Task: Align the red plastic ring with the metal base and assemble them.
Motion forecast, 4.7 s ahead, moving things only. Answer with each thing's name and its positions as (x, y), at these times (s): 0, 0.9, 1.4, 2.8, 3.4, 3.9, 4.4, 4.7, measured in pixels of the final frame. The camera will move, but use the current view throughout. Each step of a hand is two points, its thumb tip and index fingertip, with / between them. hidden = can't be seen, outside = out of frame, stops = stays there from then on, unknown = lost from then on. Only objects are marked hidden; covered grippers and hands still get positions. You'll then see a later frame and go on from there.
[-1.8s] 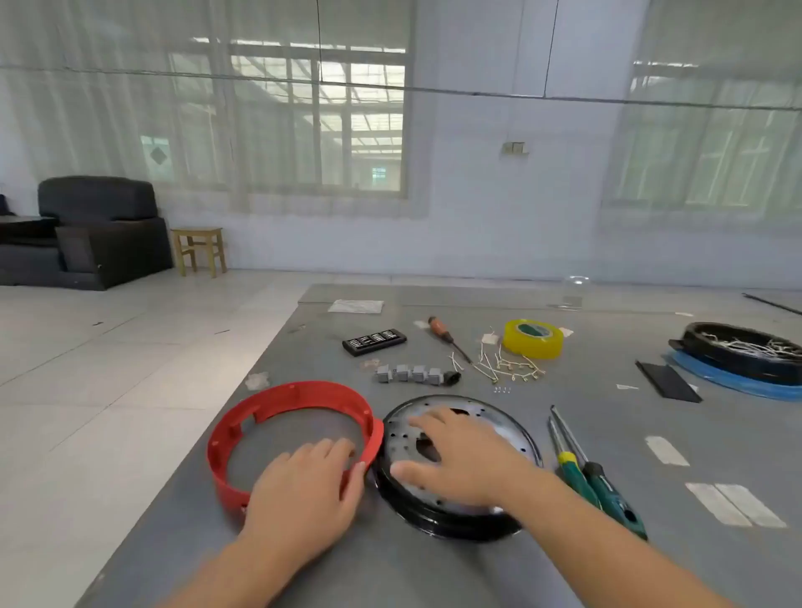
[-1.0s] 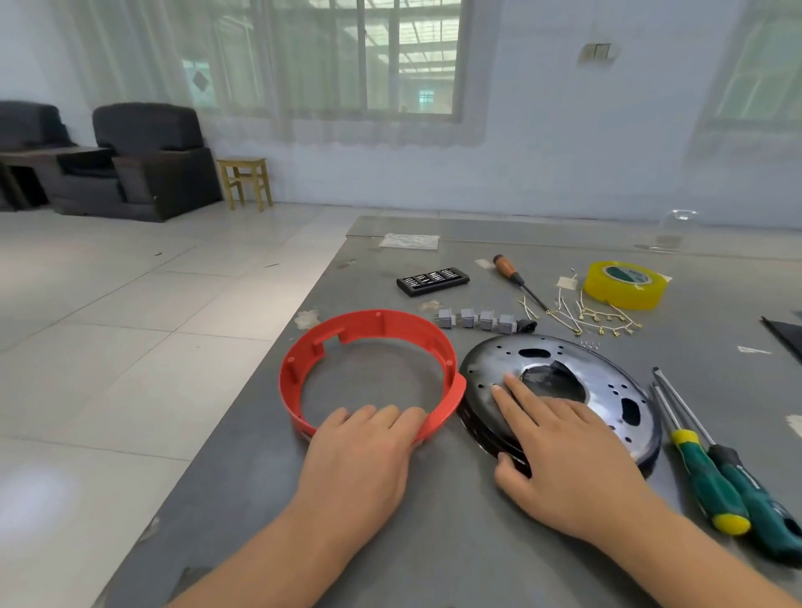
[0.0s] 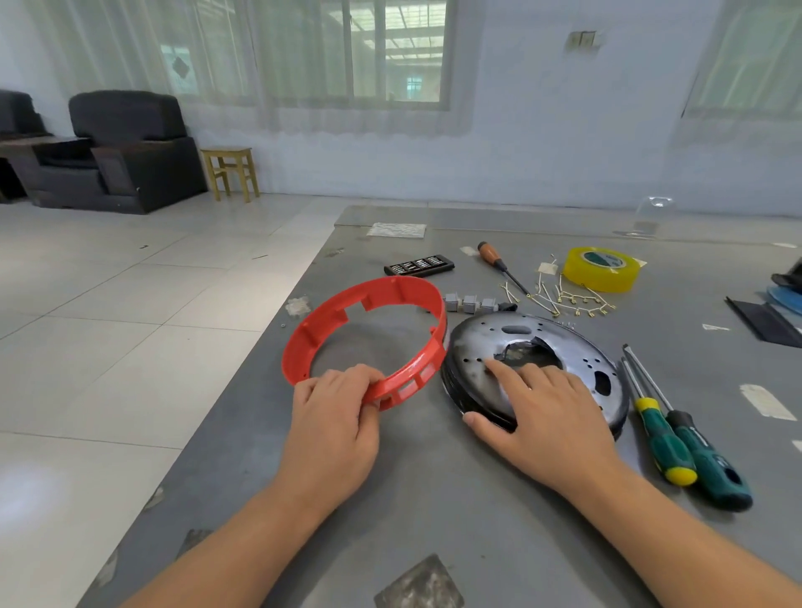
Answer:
red plastic ring: (365, 342) (403, 379) (413, 376) (413, 376) (413, 376) (409, 376) (419, 388) (426, 387)
round metal base with black rim: (535, 374) (497, 348) (451, 335) (416, 310) (412, 348) (410, 349) (416, 360) (420, 360)
left hand: (366, 407)/(386, 396) (385, 397)/(397, 344) (352, 359)/(378, 315) (362, 395)/(372, 360) (357, 421)/(358, 377) (320, 319)/(333, 316) (373, 383)/(336, 350) (401, 404)/(376, 343)
right hand: (472, 411)/(495, 365) (460, 415)/(468, 346) (458, 416)/(477, 318) (482, 379)/(489, 358) (470, 396)/(479, 378) (475, 365)/(482, 348) (492, 357)/(477, 350) (508, 336)/(512, 313)

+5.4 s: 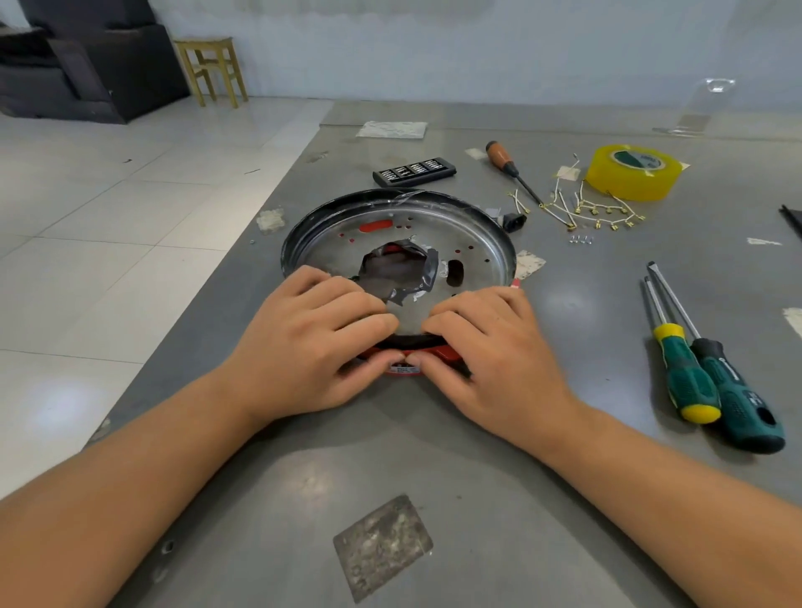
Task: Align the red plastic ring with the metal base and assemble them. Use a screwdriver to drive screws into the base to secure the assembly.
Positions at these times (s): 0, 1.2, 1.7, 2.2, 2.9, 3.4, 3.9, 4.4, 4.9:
left hand: (397, 339)/(383, 318) (408, 343)/(405, 334) (400, 340)/(402, 333) (398, 343)/(400, 332) (400, 344)/(399, 336) (407, 344)/(401, 341) (405, 347)/(389, 343) stops
right hand: (415, 342)/(431, 331) (440, 341)/(447, 337) (445, 337)/(435, 332) (444, 339)/(446, 334) (445, 343)/(446, 336) (445, 342)/(447, 337) (435, 344)/(441, 321) (605, 237)/(606, 230) (594, 237)/(592, 236)

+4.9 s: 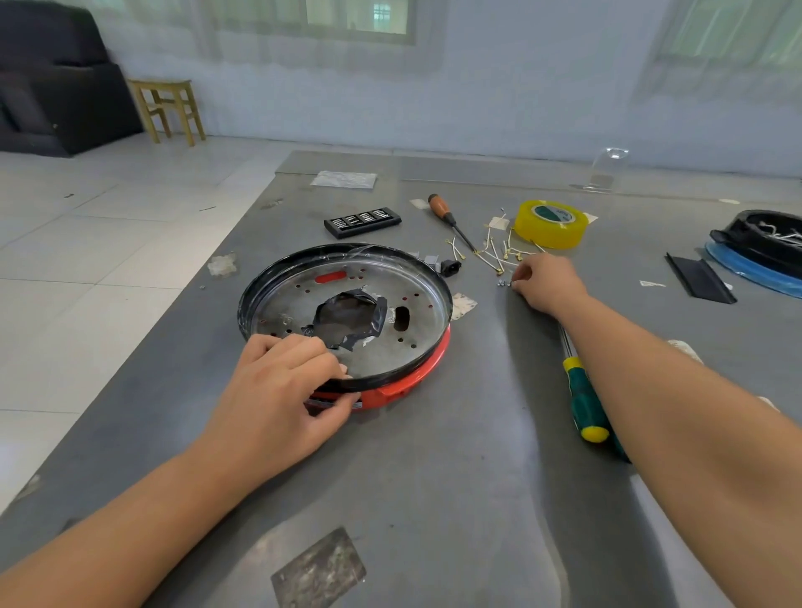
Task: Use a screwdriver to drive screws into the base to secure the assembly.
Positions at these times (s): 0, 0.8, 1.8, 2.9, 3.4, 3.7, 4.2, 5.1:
green and yellow screwdriver: (579, 380) hidden hidden hidden hidden hidden hidden (562, 385)
small silver screw: hidden (365, 340) (354, 370) (347, 380) (348, 376) (349, 378) (357, 379) hidden
left hand: (349, 388)/(333, 384) (349, 390)/(332, 385) (349, 389)/(334, 379) (349, 389)/(329, 384) (352, 389)/(331, 382) (351, 386)/(332, 380) (354, 391)/(350, 369) (358, 390)/(351, 373)
right hand: (517, 281)/(517, 280) (371, 323)/(370, 319) (353, 363)/(351, 359) (348, 377)/(351, 373) (349, 370)/(350, 370) (350, 374)/(349, 371) (371, 305)/(368, 309) (543, 347)/(554, 348)

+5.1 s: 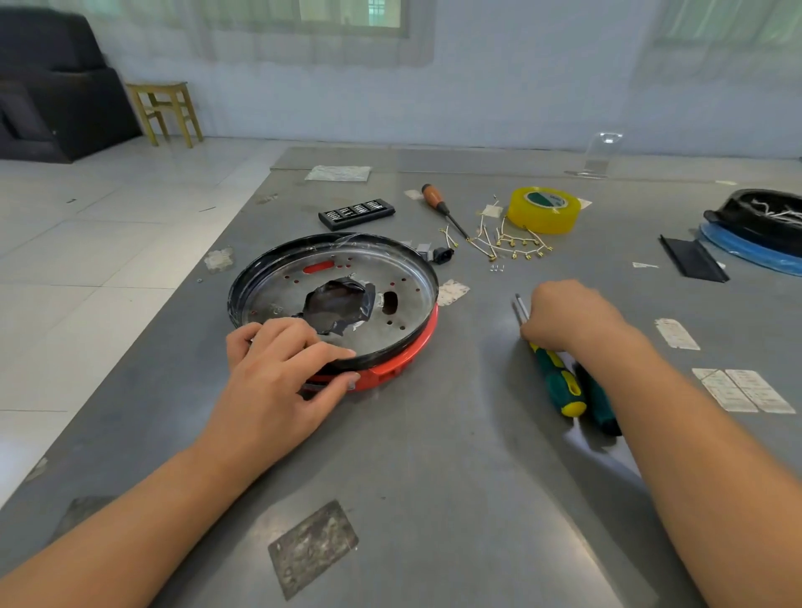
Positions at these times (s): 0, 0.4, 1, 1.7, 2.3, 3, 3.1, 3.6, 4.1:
green and yellow screwdriver: (551, 364) (495, 318) (431, 331) (402, 206) (380, 242) (358, 240) (357, 241) (344, 245) (341, 244)
left hand: (350, 371)/(344, 356) (338, 357)/(341, 328) (316, 283)/(318, 282) (318, 305)/(324, 287) (350, 371)/(338, 357) (350, 372)/(341, 356) stops
right hand: (533, 328)/(544, 328) (453, 283)/(449, 284) (375, 293)/(348, 308) (396, 187)/(451, 133) (361, 220)/(384, 152) (338, 223)/(351, 134) (336, 228)/(346, 138) (304, 234)/(332, 153) (340, 192)/(308, 129)

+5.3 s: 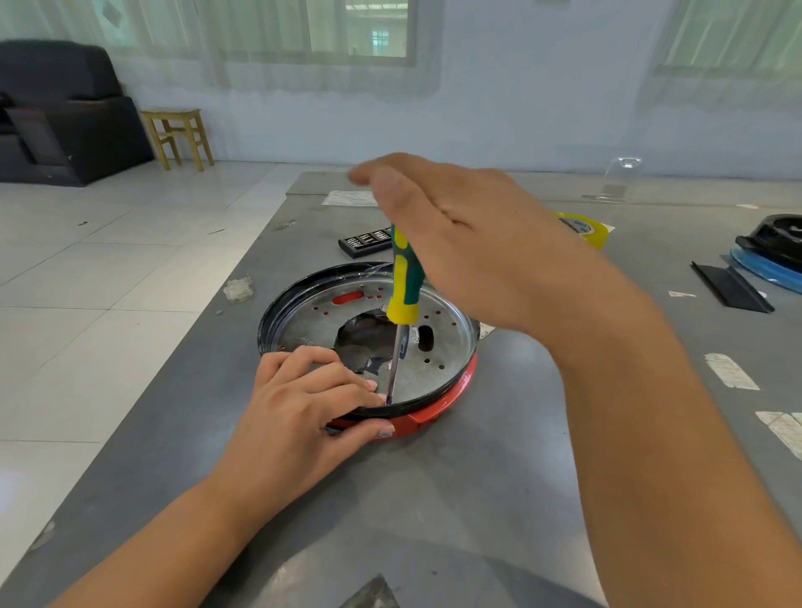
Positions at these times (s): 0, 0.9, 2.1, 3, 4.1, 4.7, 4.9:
green and yellow screwdriver: (405, 295) (384, 300) (409, 301) (394, 305) (392, 305) (399, 305) (405, 300)
right hand: (382, 175)/(364, 201) (359, 205)/(323, 174) (381, 201)/(416, 217) (353, 222)/(404, 230) (348, 230)/(372, 223) (347, 216)/(392, 229) (391, 232)/(380, 221)

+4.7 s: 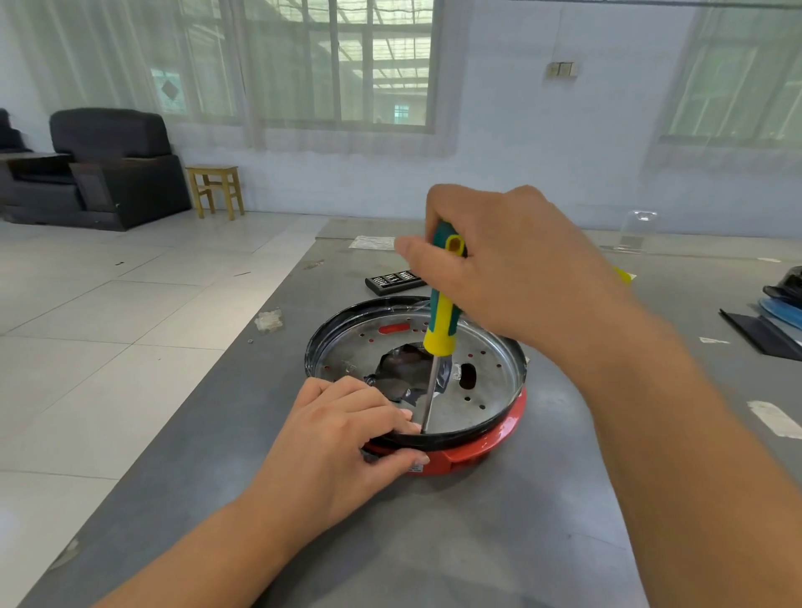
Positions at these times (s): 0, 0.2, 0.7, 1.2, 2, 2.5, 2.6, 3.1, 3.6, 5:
red plastic ring: (420, 397) (418, 396) (418, 393) (419, 392) (418, 393) (418, 392) (418, 393) (421, 394) (426, 390) (413, 301)
round metal base with black rim: (416, 372) (414, 370) (415, 367) (416, 368) (415, 368) (414, 368) (414, 368) (416, 369) (422, 364) (412, 287)
green and yellow screwdriver: (442, 323) (448, 320) (441, 318) (450, 321) (436, 331) (458, 298) (483, 259) (601, 327) (567, 403) (563, 402)
left hand: (428, 460)/(417, 440) (428, 460)/(417, 440) (427, 465)/(417, 437) (429, 457)/(417, 434) (432, 460)/(416, 436) (430, 462)/(416, 432) (427, 459)/(418, 432) (422, 452)/(413, 433) (421, 456)/(417, 445) (376, 373)/(354, 337)
right hand: (398, 238)/(437, 252) (438, 254)/(427, 245) (392, 254)/(450, 252) (441, 294)/(437, 284) (391, 291)/(426, 290) (441, 241)/(460, 247) (476, 201)/(491, 210) (592, 325)/(597, 321) (555, 399)/(569, 388) (472, 350)/(474, 344)

